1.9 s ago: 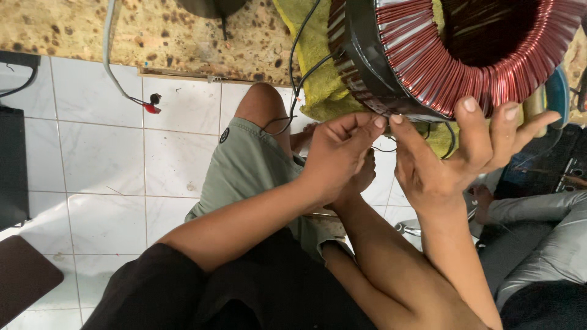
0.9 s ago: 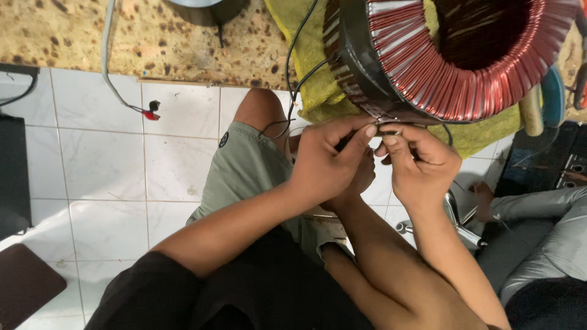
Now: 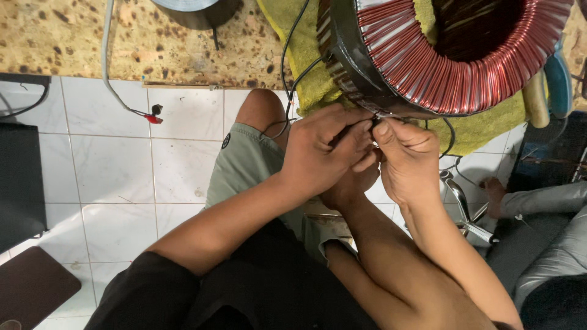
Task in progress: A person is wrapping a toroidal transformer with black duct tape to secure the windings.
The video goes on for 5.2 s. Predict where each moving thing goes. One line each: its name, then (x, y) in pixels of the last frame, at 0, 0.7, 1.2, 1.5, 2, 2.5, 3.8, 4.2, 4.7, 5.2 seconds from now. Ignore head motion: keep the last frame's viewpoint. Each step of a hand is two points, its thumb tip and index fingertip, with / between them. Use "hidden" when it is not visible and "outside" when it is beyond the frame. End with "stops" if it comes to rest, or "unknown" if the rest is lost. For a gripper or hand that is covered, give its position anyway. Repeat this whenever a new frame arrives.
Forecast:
left hand: (363, 124)/(371, 113) (355, 118)/(365, 113) (357, 119)/(363, 118) (357, 117)/(366, 115) (361, 118)/(370, 117) (364, 122)/(368, 124) (359, 127)/(360, 123) (359, 127)/(359, 127) (344, 151)/(344, 129) (356, 153)/(346, 131)
right hand: (374, 127)/(367, 122) (370, 128)/(379, 125) (380, 128)/(369, 119) (375, 125)/(384, 132) (379, 118)/(391, 132) (376, 118)/(418, 124) (380, 122)/(467, 73) (414, 129)/(469, 80) (525, 158)/(475, 77) (520, 160)/(474, 78)

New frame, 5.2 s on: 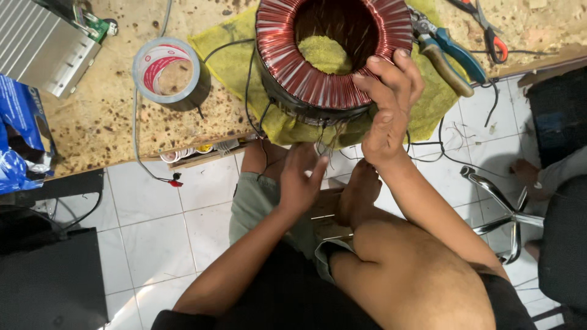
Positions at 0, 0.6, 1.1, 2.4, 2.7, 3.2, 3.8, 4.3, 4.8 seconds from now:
copper-wound toroidal transformer: (332, 48) (332, 48) (332, 48) (365, 37) (366, 53) stops
left hand: (324, 159)/(313, 146) (313, 187)/(318, 189) (318, 200)/(307, 176) (281, 10)/outside (294, 48)/(269, 15) (365, 164)/(362, 153) (360, 131)/(372, 136) (368, 128)/(371, 135) (362, 139)/(363, 130)
right hand: (389, 115)/(353, 78) (376, 117)/(354, 81) (354, 159)/(355, 170) outside (485, 43)/(459, 39) (382, 126)/(386, 123) (392, 119)/(393, 122) (415, 139)/(412, 130) (474, 29)/(490, 34)

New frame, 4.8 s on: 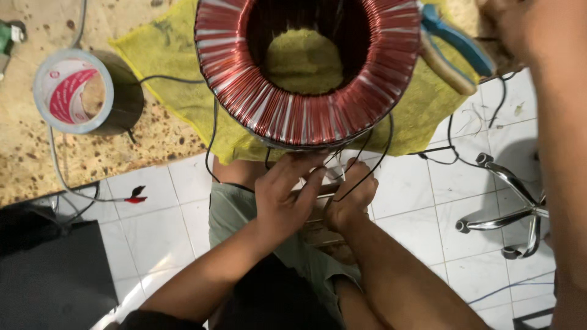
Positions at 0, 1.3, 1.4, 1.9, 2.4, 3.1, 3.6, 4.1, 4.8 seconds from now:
orange and black scissors: hidden (359, 162) (358, 161) (378, 184) (371, 173) (338, 190) (364, 198) (379, 190) (339, 187)
left hand: (322, 168)/(323, 158) (342, 157)/(357, 150) (342, 157)/(357, 150) (339, 155)/(357, 150) (338, 156)/(354, 147) (350, 161)/(354, 149) (344, 156)/(349, 148) stops
right hand: outside/(514, 7) (343, 171)/(356, 159) (341, 167)/(353, 159) (336, 193)/(364, 193) (360, 194)/(373, 189) (360, 188)/(375, 162) (384, 189)/(393, 167) (364, 183)/(387, 157) (361, 181)/(376, 156)

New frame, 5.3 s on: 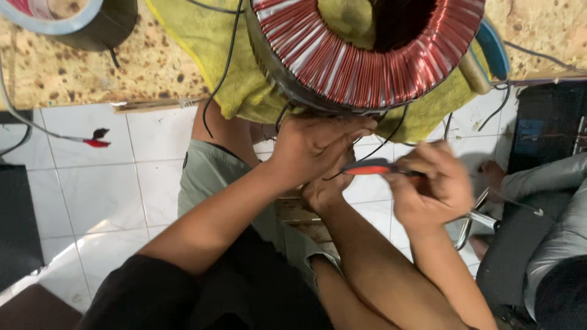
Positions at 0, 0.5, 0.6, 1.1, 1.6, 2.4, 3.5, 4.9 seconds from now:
orange and black scissors: (383, 170) (407, 192) (392, 186) (462, 186) (403, 140) (440, 177) (380, 155) (377, 150)
left hand: (362, 137)/(371, 129) (362, 136)/(371, 127) (361, 136)/(372, 126) (355, 136)/(369, 125) (360, 139)/(375, 131) (372, 139)/(380, 129) (376, 138)/(391, 130) (374, 145)/(386, 140)
right hand: (384, 169)/(406, 154) (389, 180)/(398, 171) (379, 183)/(401, 166) (443, 186)/(436, 180) (381, 151)/(374, 148) (417, 177)/(399, 158) (361, 156)/(360, 151) (371, 162)/(370, 155)

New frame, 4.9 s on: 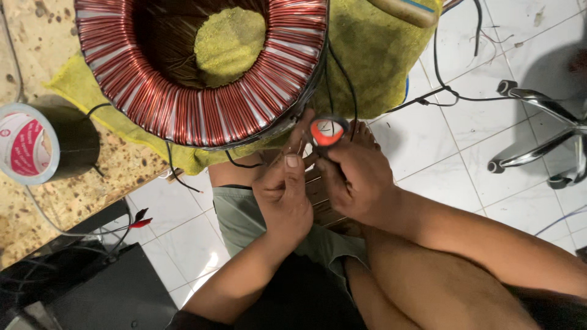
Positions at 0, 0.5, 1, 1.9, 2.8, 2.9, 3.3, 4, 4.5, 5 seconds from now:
orange and black scissors: (324, 145) (309, 160) (341, 145) (330, 194) (347, 157) (310, 163) (356, 172) (402, 133) (338, 147) (321, 146)
left hand: (296, 151)/(313, 137) (290, 158)/(293, 172) (295, 147)/(308, 131) (281, 145)/(280, 136) (292, 141)/(293, 130) (302, 153)/(293, 132) (302, 143)/(301, 132) (310, 156)/(293, 140) (282, 147)/(306, 163) (295, 149)/(311, 125)
right hand: (324, 159)/(318, 153) (324, 172)/(306, 156) (296, 151)/(301, 141) (322, 189)/(312, 152) (358, 159)/(359, 117) (331, 156)/(320, 128) (341, 160)/(344, 140) (368, 152)/(381, 115) (322, 161)/(326, 159) (309, 164)/(320, 164)

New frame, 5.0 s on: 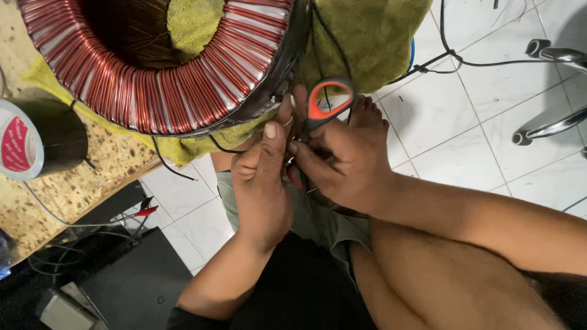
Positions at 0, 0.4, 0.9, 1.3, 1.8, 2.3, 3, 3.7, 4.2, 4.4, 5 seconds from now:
orange and black scissors: (310, 124) (317, 121) (319, 111) (316, 114) (307, 115) (295, 127) (394, 96) (362, 102) (337, 114) (322, 122) (339, 129)
left hand: (275, 128)/(295, 100) (276, 126)/(293, 99) (277, 126)/(290, 97) (279, 128)/(299, 170) (285, 128)/(303, 110) (281, 129)/(304, 127) (304, 130)/(303, 108) (301, 110)/(304, 123) (286, 117)/(300, 123) (291, 112)/(303, 118) (287, 113)/(296, 116)
right hand: (297, 144)/(311, 144) (303, 136)/(321, 142) (309, 131)/(322, 139) (308, 147)/(320, 149) (308, 149)/(313, 150) (310, 153)/(313, 153) (375, 125)/(371, 124) (337, 120)/(338, 112) (318, 144)/(345, 105) (309, 128)/(339, 95) (338, 137)/(386, 124)

